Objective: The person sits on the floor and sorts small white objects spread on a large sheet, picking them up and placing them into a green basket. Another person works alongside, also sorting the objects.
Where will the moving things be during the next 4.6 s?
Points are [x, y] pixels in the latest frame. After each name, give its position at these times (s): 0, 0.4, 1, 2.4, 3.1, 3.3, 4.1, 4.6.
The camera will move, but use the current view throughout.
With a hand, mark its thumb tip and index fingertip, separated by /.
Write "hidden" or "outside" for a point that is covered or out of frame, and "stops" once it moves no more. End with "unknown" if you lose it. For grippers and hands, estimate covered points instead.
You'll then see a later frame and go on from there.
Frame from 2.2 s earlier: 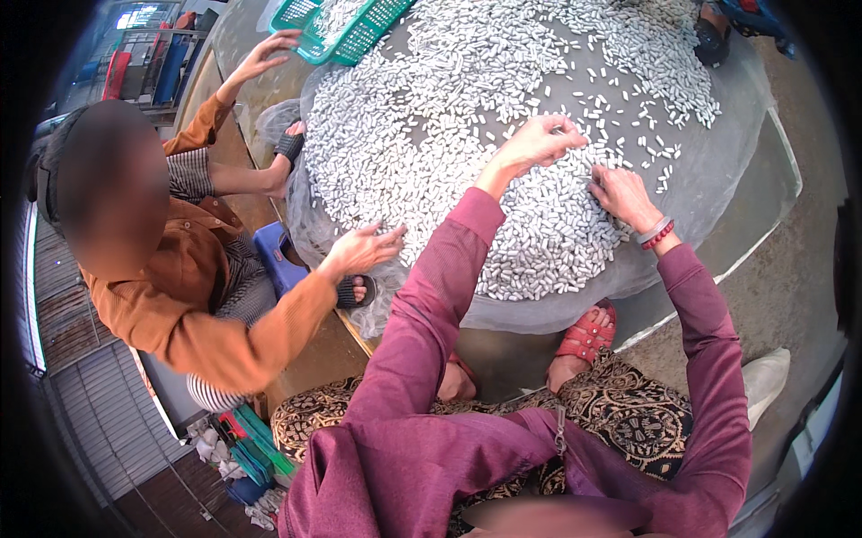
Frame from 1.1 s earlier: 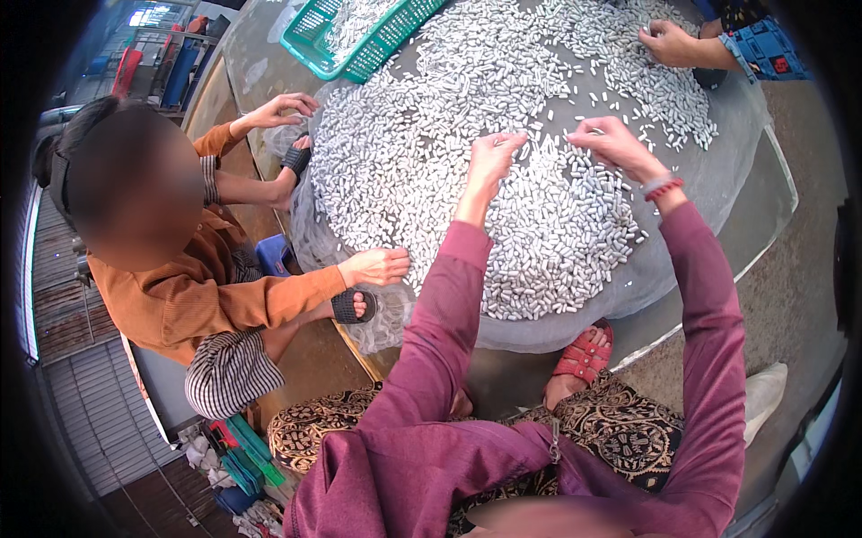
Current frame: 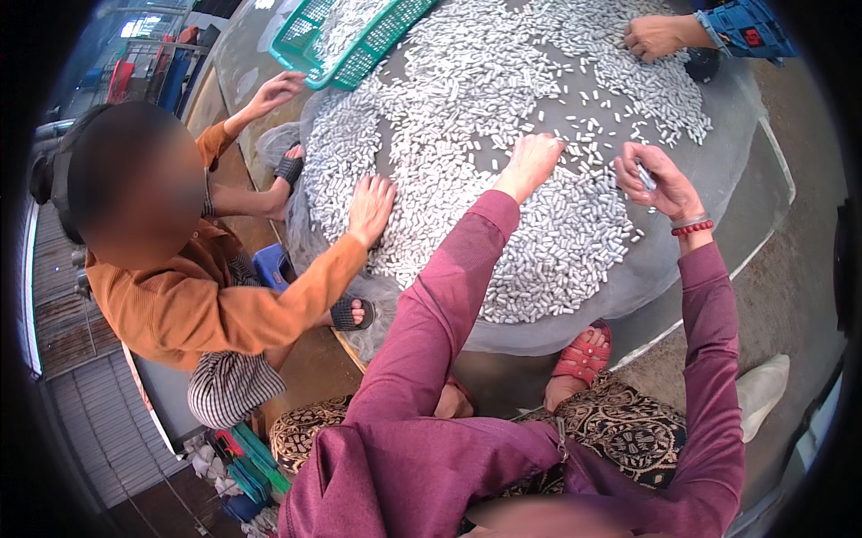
bunch of slender white pieces: hidden hidden hidden hidden hidden [448, 175] [444, 191] [408, 171]
left hand: [557, 157]/[560, 150] [532, 155]/[526, 155] [526, 165]/[526, 162] [522, 147]/[526, 141] [464, 160]/[469, 174] [441, 148]/[449, 155] [450, 167]/[454, 171] [406, 141]/[422, 148]
right hand: [642, 147]/[639, 173] [575, 169]/[574, 164] [644, 165]/[638, 174] [618, 132]/[615, 129] [552, 233]/[532, 225] [540, 156]/[535, 145] [525, 68]/[527, 58] [520, 196]/[519, 189]

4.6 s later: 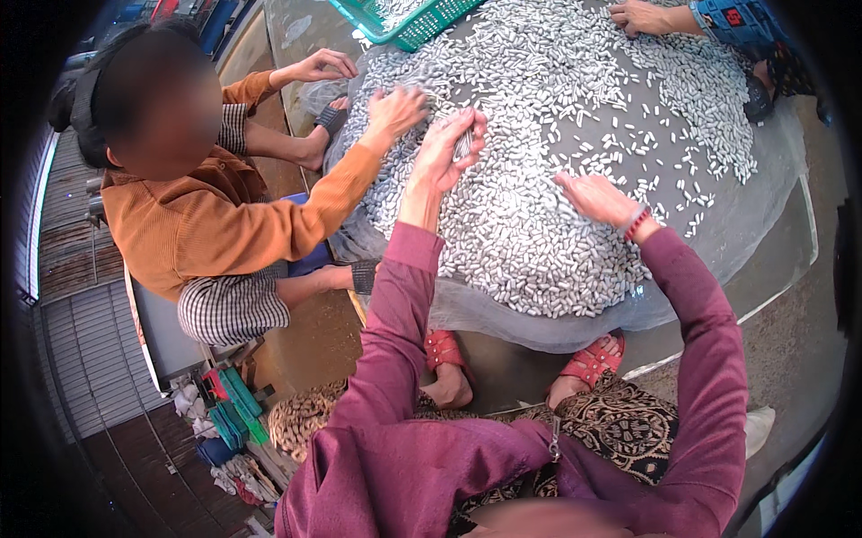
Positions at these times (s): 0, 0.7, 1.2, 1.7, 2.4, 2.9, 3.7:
bunch of slender white pieces: [463, 143] [486, 157] [501, 168] hidden hidden [492, 175] hidden
left hand: [467, 112]/[481, 122] [566, 158]/[560, 155] [491, 138]/[510, 150] [539, 212]/[527, 199] [561, 210]/[547, 202] [514, 178]/[514, 185] [533, 164]/[526, 154]
right hand: [564, 191]/[564, 184] [609, 190]/[610, 188] [586, 198]/[589, 198] [668, 174]/[667, 196] [600, 195]/[587, 196] [583, 211]/[596, 208] [616, 184]/[623, 196]

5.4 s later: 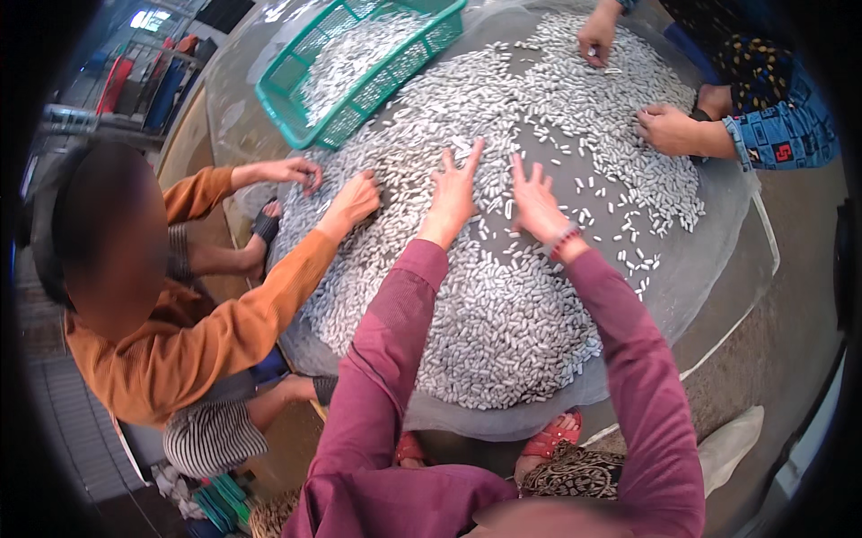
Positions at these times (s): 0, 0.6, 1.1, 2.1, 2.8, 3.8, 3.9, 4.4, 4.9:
bunch of slender white pieces: hidden hidden hidden hidden hidden [542, 327] [554, 317] [550, 306] [547, 295]
left hand: [471, 207]/[481, 142] [486, 256]/[491, 224] [469, 302]/[472, 281] [435, 303]/[450, 301] [464, 328]/[461, 333] [417, 290]/[443, 278] [432, 292]/[442, 278] [427, 290]/[433, 291] [460, 280]/[451, 279]
right hand: [519, 222]/[519, 158] [503, 254]/[498, 234] [535, 305]/[515, 268] [539, 273]/[521, 281] [532, 285]/[519, 274] [531, 315]/[529, 321] [542, 298]/[534, 304] [523, 297]/[537, 288] [534, 273]/[533, 290]

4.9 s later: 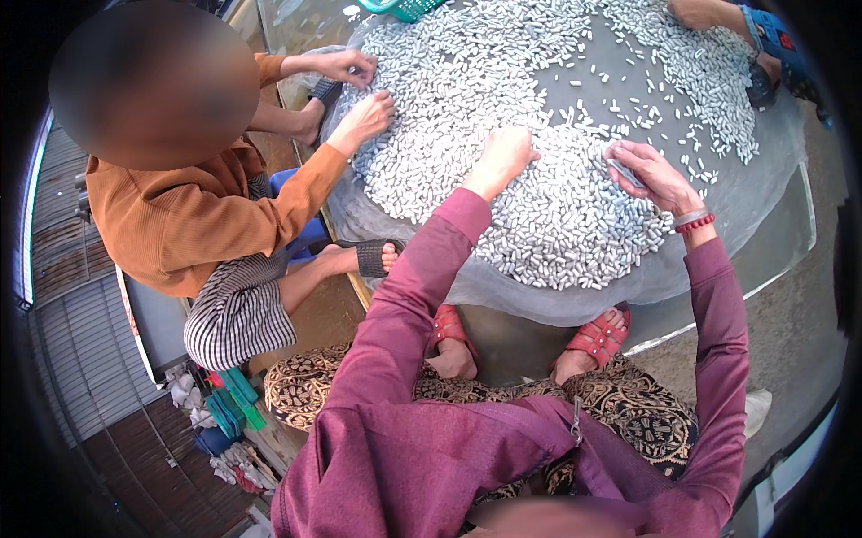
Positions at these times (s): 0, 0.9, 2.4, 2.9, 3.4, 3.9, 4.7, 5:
bunch of slender white pieces: [624, 172] hidden [685, 152] hidden hidden hidden hidden [677, 166]
left hand: [535, 151]/[525, 150] [531, 187]/[524, 180] [585, 153]/[581, 145] [534, 162]/[533, 163] [587, 108]/[583, 115] [537, 121]/[535, 121] [583, 134]/[578, 128] [520, 101]/[514, 104]
right hand: [614, 147]/[611, 166] [585, 196]/[585, 193] [672, 118]/[660, 126] [607, 138]/[610, 130] [623, 178]/[618, 171] [594, 133]/[599, 131] [600, 191]/[605, 192] [684, 153]/[686, 164]

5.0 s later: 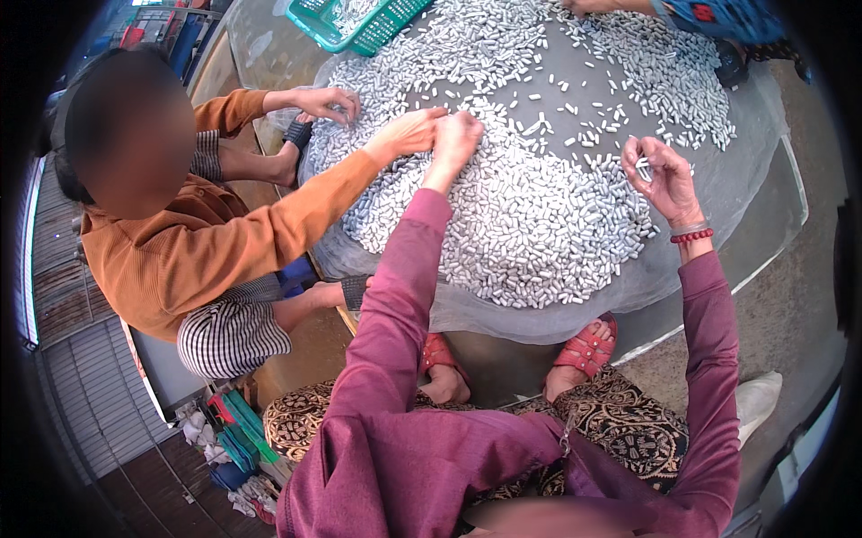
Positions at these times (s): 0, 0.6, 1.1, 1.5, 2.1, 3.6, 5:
bunch of slender white pieces: [644, 168] [642, 165] [640, 162] [651, 169] hidden [643, 151] [684, 194]
left hand: [483, 124]/[478, 127] [609, 160]/[606, 143] [514, 182]/[512, 173] [479, 163]/[486, 141] [522, 170]/[513, 161] [526, 143]/[515, 135] [514, 81]/[524, 41]
right hand: [649, 153]/[653, 164] [606, 138]/[582, 130] [643, 129]/[633, 147] [645, 129]/[646, 157] [540, 114]/[539, 112] [627, 156]/[631, 161] [686, 160]/[682, 191]

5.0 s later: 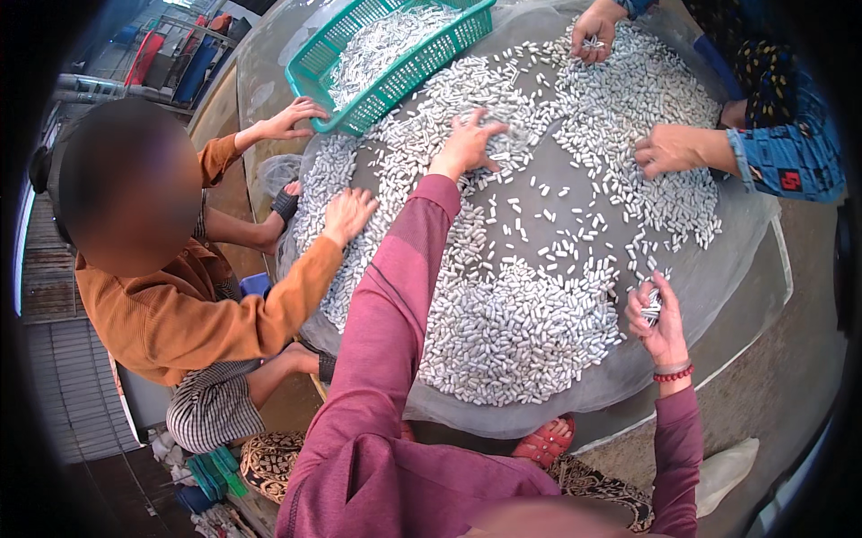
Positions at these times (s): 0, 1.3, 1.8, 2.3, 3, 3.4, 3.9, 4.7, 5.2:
bunch of slender white pieces: [652, 307] hidden hidden [575, 320] [588, 323] [596, 325] [601, 322] [609, 317] hidden
left hand: [496, 175]/[511, 132] [477, 306]/[491, 285] [484, 297]/[492, 280] [470, 264]/[475, 262] [481, 274]/[489, 275] [510, 294]/[506, 287] [490, 303]/[478, 300] [453, 315]/[455, 313] [413, 295]/[424, 300]
right hand: [660, 271]/[650, 303] [564, 278]/[568, 275] [541, 317]/[540, 308] [567, 287]/[564, 307] [549, 301]/[553, 298] [587, 318]/[587, 325] [550, 277]/[562, 291] [600, 303]/[591, 305] [504, 342]/[495, 334]

